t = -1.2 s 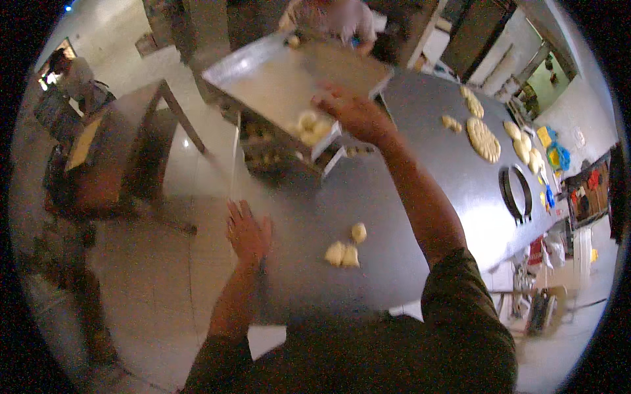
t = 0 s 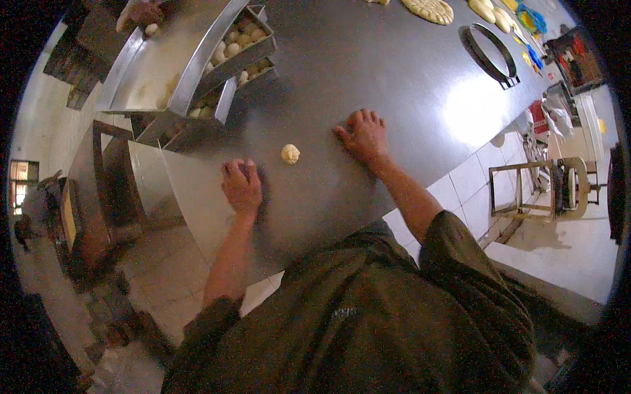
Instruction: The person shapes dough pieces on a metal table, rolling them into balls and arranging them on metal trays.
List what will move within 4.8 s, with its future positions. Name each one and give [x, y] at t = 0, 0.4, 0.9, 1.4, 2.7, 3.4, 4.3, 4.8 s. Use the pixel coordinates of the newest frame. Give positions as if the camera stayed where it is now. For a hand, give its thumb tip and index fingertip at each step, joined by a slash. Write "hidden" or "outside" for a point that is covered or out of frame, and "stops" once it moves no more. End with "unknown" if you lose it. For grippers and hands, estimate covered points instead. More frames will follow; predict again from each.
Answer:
small dough piece: [243, 171] hidden hidden hidden [193, 71] hidden hidden hidden
small dough piece: [352, 129] [357, 133] [364, 137] hidden [202, 72] hidden hidden hidden
small dough piece: outside outside outside outside outside outside [350, 24] [304, 169]
small dough piece: outside outside outside outside outside outside [320, 97] [284, 175]
small dough piece: [382, 2] [382, 2] [382, 2] [382, 2] [382, 2] [382, 2] [393, 67] [397, 125]
left hand: [254, 175]/[249, 175] [257, 183]/[253, 183] [236, 210]/[229, 212] [229, 173]/[225, 175] [215, 167]/[189, 168] [210, 161]/[197, 165] [382, 141]/[361, 105] [318, 172]/[299, 158]
right hand: [340, 139]/[349, 130] [336, 160]/[344, 143] [353, 148]/[357, 136] [347, 120]/[351, 115] [197, 76]/[202, 64] [409, 103]/[411, 95] [357, 33]/[361, 29] [389, 123]/[382, 127]

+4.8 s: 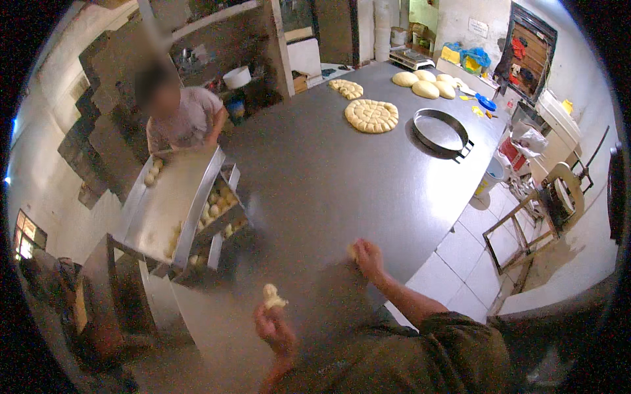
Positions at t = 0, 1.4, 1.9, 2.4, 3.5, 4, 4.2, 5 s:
small dough piece: [276, 302] [302, 306] [302, 306] [302, 306] [302, 306] [302, 306] [302, 306] [318, 279]
small dough piece: [270, 304] hidden hidden hidden [248, 326] [217, 190] hidden hidden
small dough piece: [353, 251] hidden hidden hidden [246, 328] [179, 214] hidden hidden
left hand: [286, 304]/[273, 293] [232, 325]/[224, 321] [243, 335]/[238, 333] [231, 318]/[228, 320] [212, 308]/[196, 308] [213, 305]/[192, 307] [211, 306]/[189, 307] [210, 311]/[190, 311]
right hand: [348, 250]/[344, 254] [330, 250]/[335, 240] [339, 259]/[341, 252] [337, 239]/[341, 235] [251, 324]/[245, 312] [187, 210]/[189, 201] [248, 232]/[252, 229] [318, 278]/[320, 272]

